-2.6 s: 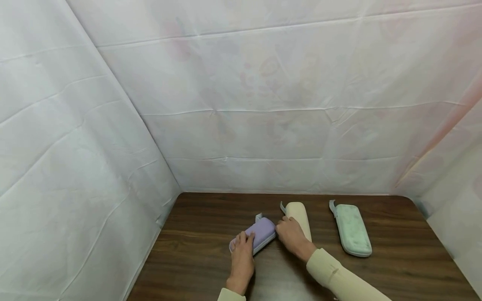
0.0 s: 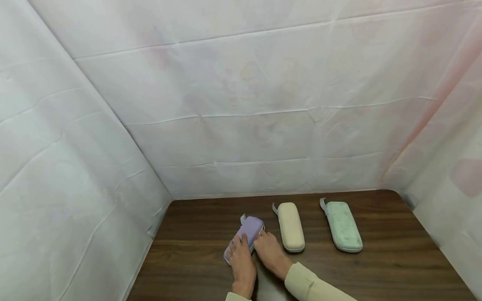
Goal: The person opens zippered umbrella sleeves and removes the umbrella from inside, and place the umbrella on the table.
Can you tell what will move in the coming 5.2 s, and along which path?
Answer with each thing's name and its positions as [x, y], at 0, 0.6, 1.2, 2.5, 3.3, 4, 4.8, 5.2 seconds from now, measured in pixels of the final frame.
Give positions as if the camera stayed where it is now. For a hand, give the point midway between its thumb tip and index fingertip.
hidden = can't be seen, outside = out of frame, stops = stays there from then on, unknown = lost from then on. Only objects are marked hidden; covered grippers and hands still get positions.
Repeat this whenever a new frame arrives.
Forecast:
right hand: [257, 246] [257, 247] [256, 248] [255, 251] [255, 251] [256, 253] [258, 256] [258, 258]

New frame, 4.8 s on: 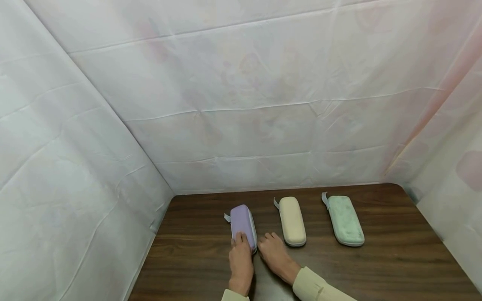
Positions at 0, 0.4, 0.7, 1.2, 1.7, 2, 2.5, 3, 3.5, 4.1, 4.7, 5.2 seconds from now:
left hand: [245, 243] [247, 242] [246, 242] [247, 243] [249, 243] [247, 243] [246, 246] [249, 241] [251, 237] [253, 241] stops

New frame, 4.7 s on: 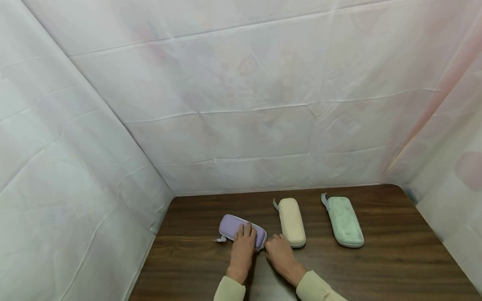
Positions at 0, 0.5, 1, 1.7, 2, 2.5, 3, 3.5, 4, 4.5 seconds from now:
left hand: [255, 243] [256, 241] [253, 240] [253, 238] [249, 240] [249, 239] [249, 238] [245, 240] stops
right hand: [268, 254] [267, 254] [268, 251] [267, 250] [269, 249] [267, 248] [262, 248] [263, 249] [259, 250] [256, 252]

